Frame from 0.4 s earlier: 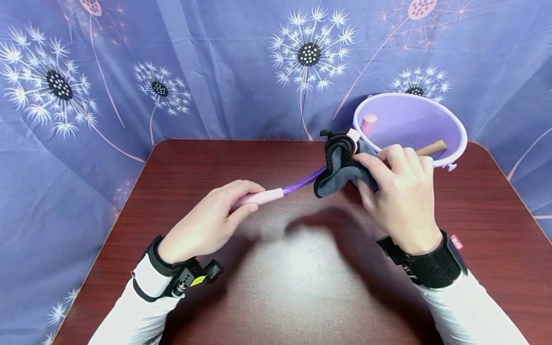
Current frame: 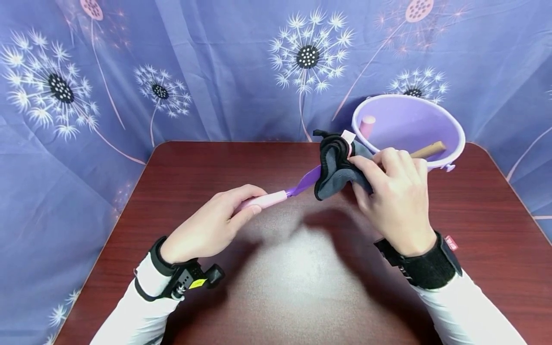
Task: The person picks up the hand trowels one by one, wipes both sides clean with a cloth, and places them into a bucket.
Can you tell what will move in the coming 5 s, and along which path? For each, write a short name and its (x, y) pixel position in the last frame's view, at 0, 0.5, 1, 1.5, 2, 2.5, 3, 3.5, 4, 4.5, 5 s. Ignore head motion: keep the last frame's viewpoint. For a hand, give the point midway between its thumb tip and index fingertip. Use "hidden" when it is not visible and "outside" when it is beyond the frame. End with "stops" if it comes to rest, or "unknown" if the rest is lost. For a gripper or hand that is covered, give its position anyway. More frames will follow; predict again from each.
purple trowel with pink handle: (292, 193) (288, 178) (271, 160) (271, 157) (272, 157) (294, 152) (324, 143) (358, 127) (384, 125) (385, 142) hidden
dark gray cloth: (340, 169) (321, 184) (315, 191) (314, 192) (316, 191) (316, 193) (315, 195) (314, 199) (317, 202) (316, 206) (316, 208)
left hand: (268, 207) (267, 199) (254, 184) (255, 181) (254, 178) (267, 170) (293, 154) (330, 131) (369, 122) (383, 124) (382, 133)
right hand: (357, 164) (334, 182) (327, 192) (329, 193) (332, 193) (334, 195) (337, 196) (337, 197) stops

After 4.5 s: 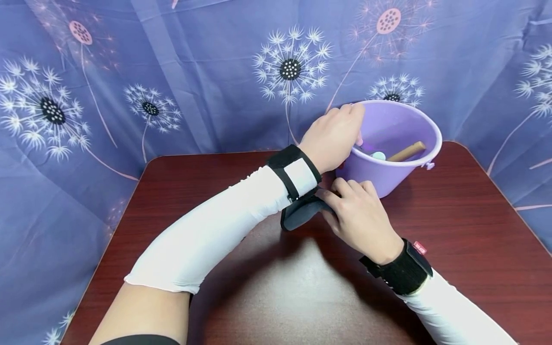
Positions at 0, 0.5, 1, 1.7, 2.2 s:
left hand: (361, 128) (362, 137) (362, 143) (320, 145) (268, 180)
right hand: (324, 200) (324, 203) (325, 202) (323, 198) (311, 203)

